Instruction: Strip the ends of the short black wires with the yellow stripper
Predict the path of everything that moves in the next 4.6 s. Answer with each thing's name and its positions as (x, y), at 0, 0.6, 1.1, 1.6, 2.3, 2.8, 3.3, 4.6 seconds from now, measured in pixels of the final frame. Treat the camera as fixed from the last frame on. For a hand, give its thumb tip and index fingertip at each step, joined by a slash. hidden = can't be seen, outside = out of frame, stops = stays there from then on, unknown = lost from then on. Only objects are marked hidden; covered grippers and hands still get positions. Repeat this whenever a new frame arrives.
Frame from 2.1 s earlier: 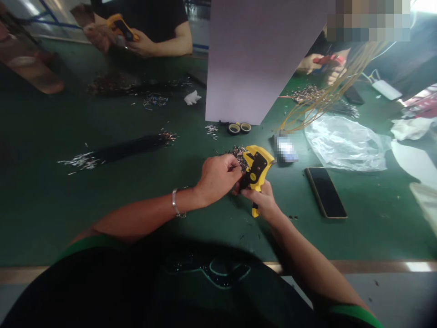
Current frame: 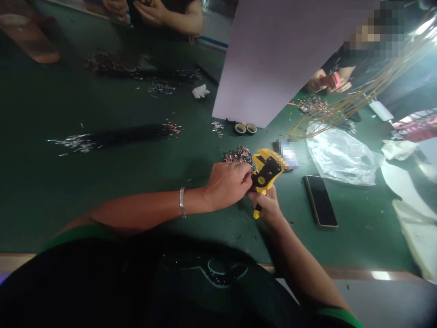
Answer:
yellow and black wire stripper: (265, 177) (265, 177) (263, 177) (263, 177) (258, 171) (259, 168) (258, 167) (258, 181)
short black wire: (249, 172) (249, 173) (249, 174) (250, 173) (248, 168) (245, 164) (242, 158) (232, 157)
left hand: (245, 174)/(244, 180) (245, 175)/(245, 181) (247, 177)/(246, 182) (247, 176)/(246, 183) (244, 171)/(244, 179) (241, 167)/(245, 174) (238, 162)/(244, 165) (233, 160)/(233, 160)
right hand: (247, 195)/(248, 192) (247, 195)/(249, 192) (247, 194)/(250, 194) (245, 190)/(249, 193) (240, 182)/(244, 191) (242, 177)/(242, 185) (241, 175)/(241, 186) (249, 204)/(241, 194)

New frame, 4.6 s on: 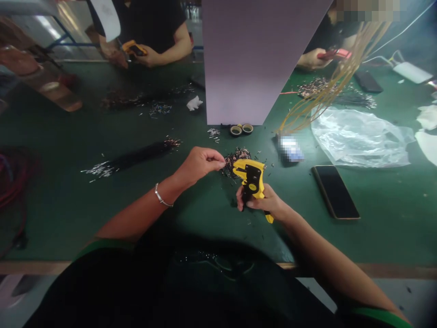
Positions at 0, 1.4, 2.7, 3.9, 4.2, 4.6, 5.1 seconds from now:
right hand: (246, 206)/(239, 196) (235, 199)/(237, 198) (243, 201)/(240, 192) (244, 209)/(232, 187) (244, 209)/(232, 187) (244, 207)/(232, 188) (241, 206)/(232, 190)

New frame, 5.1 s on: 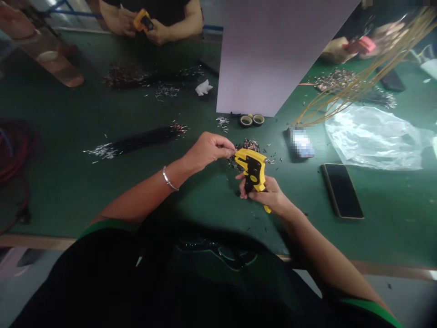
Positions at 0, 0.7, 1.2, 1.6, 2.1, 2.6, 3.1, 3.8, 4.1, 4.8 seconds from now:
yellow and black wire stripper: (254, 173) (252, 171) (252, 168) (251, 164) (261, 165) (276, 162) (254, 161) (249, 162) (248, 161) (248, 165)
short black wire: (232, 150) (231, 148) (229, 143) (228, 143) (226, 141) (231, 145) (230, 143) (237, 157) (237, 159) (226, 144)
left hand: (234, 154)/(236, 153) (229, 151)/(234, 150) (228, 145)/(231, 144) (226, 145)/(230, 144) (225, 142)/(228, 143) (229, 145)/(232, 150) (227, 143)/(230, 149) (235, 157)/(237, 162) (236, 157)/(236, 163) (224, 143)/(227, 148)
right hand: (249, 197)/(240, 180) (242, 190)/(240, 183) (242, 186)/(243, 181) (242, 183)/(243, 179) (249, 185)/(249, 177) (257, 181)/(255, 169) (257, 174)/(263, 165) (253, 173)/(250, 168) (258, 172)/(254, 176) (251, 177)/(255, 167)

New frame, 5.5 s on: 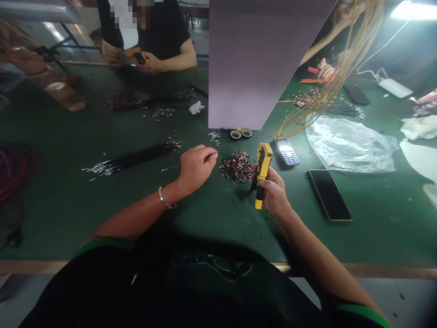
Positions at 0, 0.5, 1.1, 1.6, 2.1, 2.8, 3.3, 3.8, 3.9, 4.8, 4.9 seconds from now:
yellow and black wire stripper: (262, 171) (256, 172) (258, 170) (251, 172) (251, 171) (248, 171) (240, 173) stops
short black wire: (216, 155) (217, 158) (221, 162) (220, 159) (221, 160) (230, 170) (228, 174) stops
left hand: (213, 154)/(217, 158) (214, 156)/(218, 161) (218, 161)/(219, 169) (218, 160)/(222, 163) (218, 160)/(222, 163) (226, 171)/(230, 177) (230, 175)/(236, 178) (231, 177)/(239, 177) (232, 177)/(240, 177) (234, 177)/(236, 183) (234, 177)/(235, 183)
right hand: (257, 182)/(255, 168) (253, 189)/(249, 177) (249, 190)/(242, 177) (244, 192)/(237, 179) (242, 193)/(236, 179) (240, 192)/(236, 181) (238, 193)/(235, 184) (240, 192)/(239, 177) (240, 192)/(239, 178) (240, 191)/(245, 190) (240, 191)/(246, 190)

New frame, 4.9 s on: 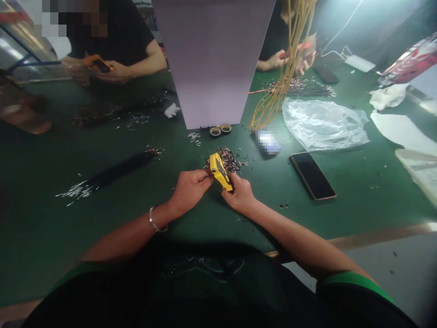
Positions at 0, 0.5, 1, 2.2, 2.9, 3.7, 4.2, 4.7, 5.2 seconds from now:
yellow and black wire stripper: (221, 172) (225, 166) (233, 167) (238, 177) (237, 182) stops
short black wire: (210, 176) (213, 170) (207, 165) (200, 169) (208, 169) stops
left hand: (214, 177)/(217, 183) (212, 173)/(216, 171) (208, 167)/(209, 167) (201, 169)/(202, 169) (206, 171)/(209, 171) stops
right hand: (225, 189)/(230, 188) (226, 182)/(231, 183) (231, 181)/(231, 177) (239, 197)/(231, 185) (239, 207)/(225, 193) stops

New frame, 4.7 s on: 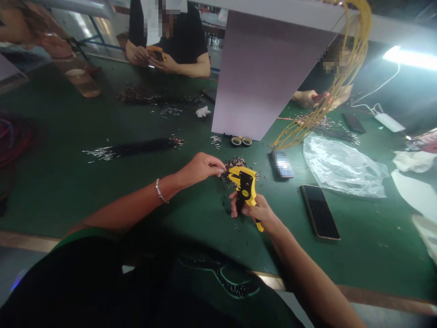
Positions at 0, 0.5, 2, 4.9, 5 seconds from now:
left hand: (223, 172)/(225, 174) (223, 172)/(225, 174) (222, 170)/(226, 172) (193, 135)/(200, 134) (211, 156)/(216, 150)
right hand: (241, 212)/(232, 198) (240, 212)/(232, 198) (235, 209)/(233, 202) stops

